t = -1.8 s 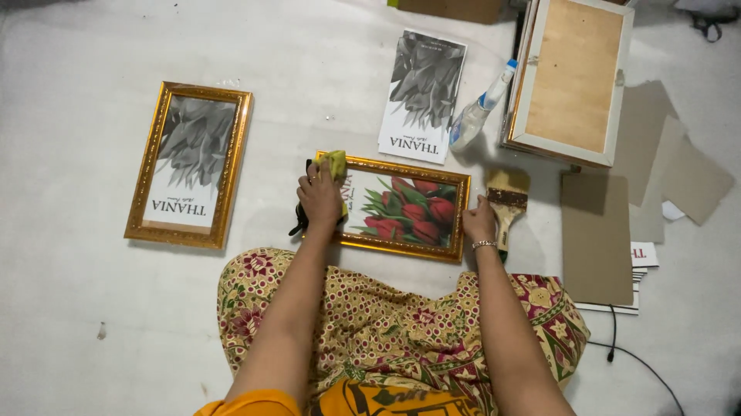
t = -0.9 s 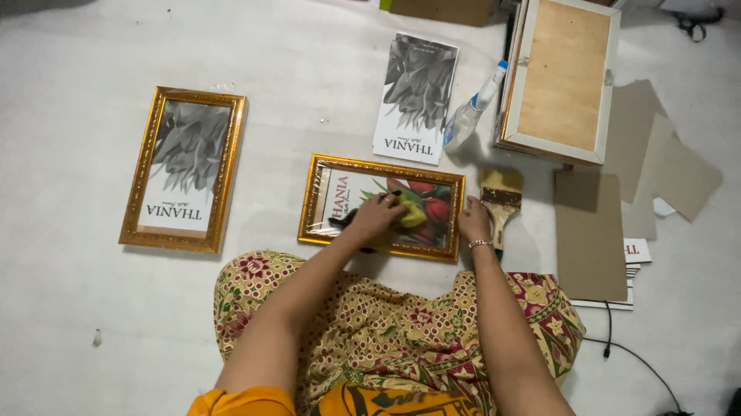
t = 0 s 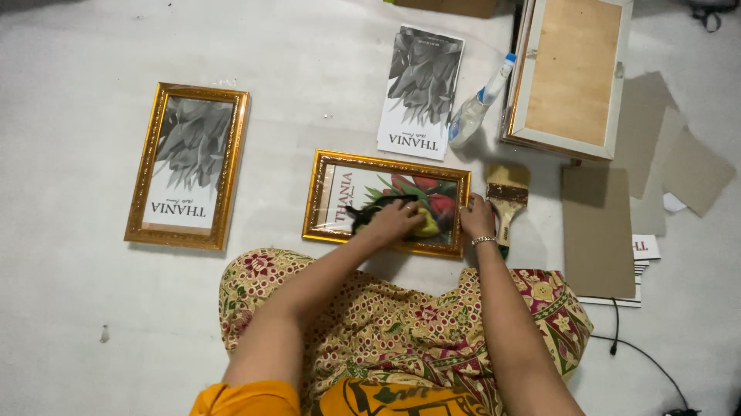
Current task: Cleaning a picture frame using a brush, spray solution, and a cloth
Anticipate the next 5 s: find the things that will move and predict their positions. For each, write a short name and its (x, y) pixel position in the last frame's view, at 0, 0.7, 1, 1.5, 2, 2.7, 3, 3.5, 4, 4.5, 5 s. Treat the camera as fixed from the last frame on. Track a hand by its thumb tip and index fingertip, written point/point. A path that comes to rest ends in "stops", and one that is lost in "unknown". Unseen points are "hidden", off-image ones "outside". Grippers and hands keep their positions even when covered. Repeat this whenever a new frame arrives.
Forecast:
yellow and black cloth: (398, 217) (338, 210) (325, 212) (429, 234) (382, 218) (368, 195) (433, 204) (364, 178) (325, 185) (431, 203) (366, 201)
left hand: (412, 223)/(422, 216) (348, 232)/(360, 208) (336, 228)/(347, 212) (451, 246)/(459, 236) (395, 233)/(401, 220) (388, 203)/(388, 183) (456, 236)/(465, 209) (379, 192)/(385, 169) (341, 188)/(337, 163) (446, 216)/(450, 190) (380, 211)/(383, 195)

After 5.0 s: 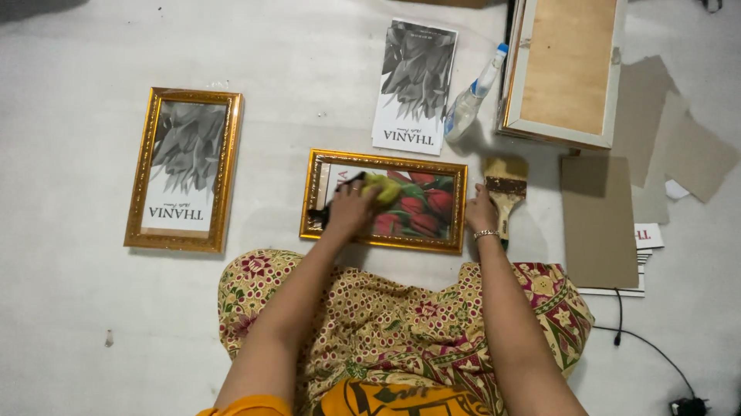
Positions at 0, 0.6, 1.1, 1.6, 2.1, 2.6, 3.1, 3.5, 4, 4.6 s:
yellow and black cloth: (364, 195) (410, 193) (357, 175) (380, 187) (393, 196) (351, 200) (410, 213) (323, 196) (423, 221) (343, 211)
left hand: (377, 205)/(380, 189) (423, 200)/(429, 181) (364, 176)/(378, 164) (394, 185)/(394, 169) (400, 202)/(413, 191) (361, 179)/(356, 192) (415, 218)/(427, 212) (335, 207)/(341, 192) (436, 231)/(447, 223) (355, 226)/(364, 213)

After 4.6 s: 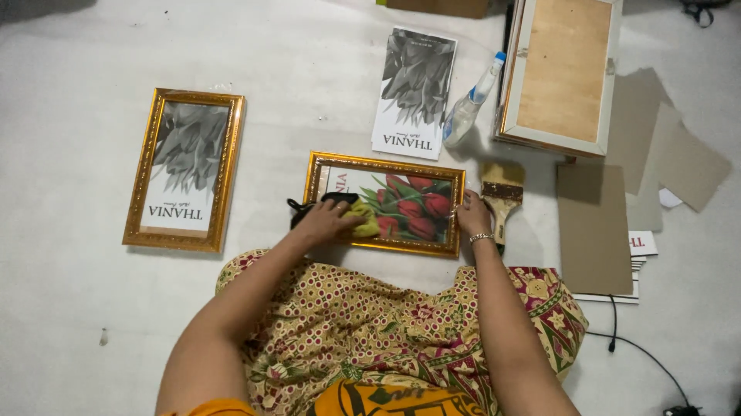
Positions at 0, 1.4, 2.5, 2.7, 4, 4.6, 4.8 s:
yellow and black cloth: (340, 216) (325, 194) (320, 171) (320, 172) (335, 180) (425, 214) (429, 224)
left hand: (352, 231)/(361, 218) (340, 206)/(347, 192) (334, 178)/(338, 159) (336, 172)/(331, 153) (348, 191)/(348, 171) (434, 224)/(442, 209) (439, 236)/(451, 225)
right hand: (458, 208)/(464, 192) (467, 205)/(469, 192) (467, 206)/(473, 191) stops

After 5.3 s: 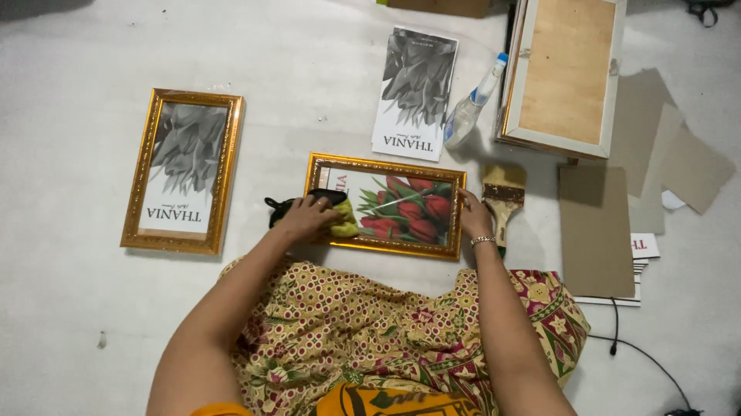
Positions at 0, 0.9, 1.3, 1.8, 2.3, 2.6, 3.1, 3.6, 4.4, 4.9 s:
yellow and black cloth: (322, 214) (429, 224) (377, 192) (330, 175) (431, 192) (392, 192) (336, 190) (409, 216) (404, 232) (358, 227)
left hand: (327, 231)/(337, 215) (448, 243)/(456, 232) (386, 202)/(397, 193) (345, 173)/(348, 165) (439, 206)/(452, 191) (399, 203)/(412, 194) (350, 190)/(358, 178) (415, 227)/(427, 218) (423, 245)/(429, 234) (366, 246)/(375, 231)

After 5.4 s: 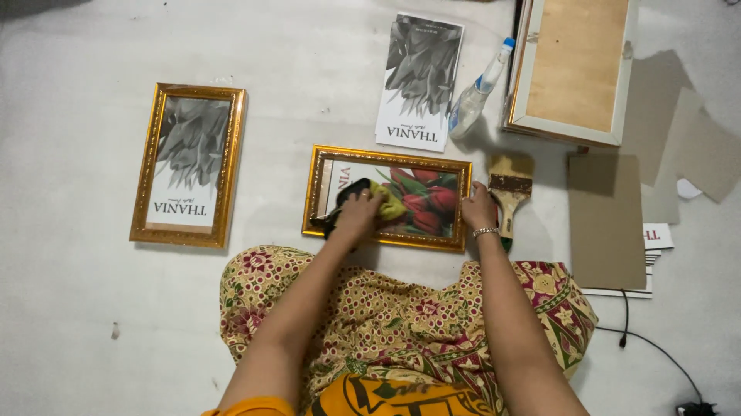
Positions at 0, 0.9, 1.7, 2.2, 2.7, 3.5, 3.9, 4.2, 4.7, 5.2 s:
yellow and black cloth: (366, 203) (325, 169) (380, 166) (324, 192) (335, 161) (374, 185) (398, 179) (412, 207) (429, 177) (429, 196)
left hand: (379, 224)/(383, 197) (334, 177)/(332, 159) (387, 176)/(396, 161) (333, 207)/(337, 190) (342, 162)/(352, 154) (385, 195)/(393, 187) (408, 188)/(416, 178) (425, 220)/(431, 213) (437, 183)/(447, 173) (442, 209)/(451, 201)
right hand: (464, 200)/(472, 184) (464, 199)/(472, 184) (467, 198)/(475, 183) (464, 197)/(472, 183) (466, 197)/(473, 182) (464, 194)/(473, 179) (464, 195)/(472, 181) (465, 195)/(472, 179) (470, 192)/(478, 179) (465, 182)/(473, 179)

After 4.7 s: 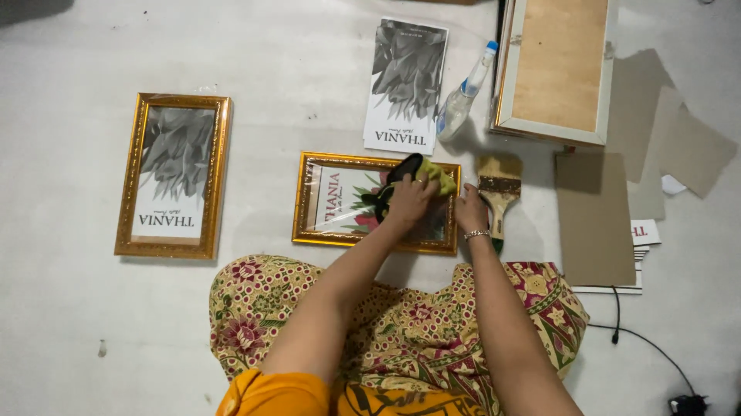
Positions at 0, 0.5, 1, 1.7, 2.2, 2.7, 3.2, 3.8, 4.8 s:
yellow and black cloth: (417, 185) (418, 203) (422, 195) (396, 168) (357, 208) (344, 184) (322, 176) (315, 210) (402, 219)
left hand: (426, 191)/(435, 180) (431, 216)/(440, 208) (433, 208)/(447, 197) (406, 171)/(417, 164) (374, 224)/(377, 211) (354, 198)/(361, 184) (339, 188)/(339, 173) (325, 232)/(328, 212) (419, 241)/(422, 224)
right hand: (459, 198)/(465, 186) (453, 189)/(461, 185) (463, 180)/(473, 180) (450, 196)/(460, 182) stops

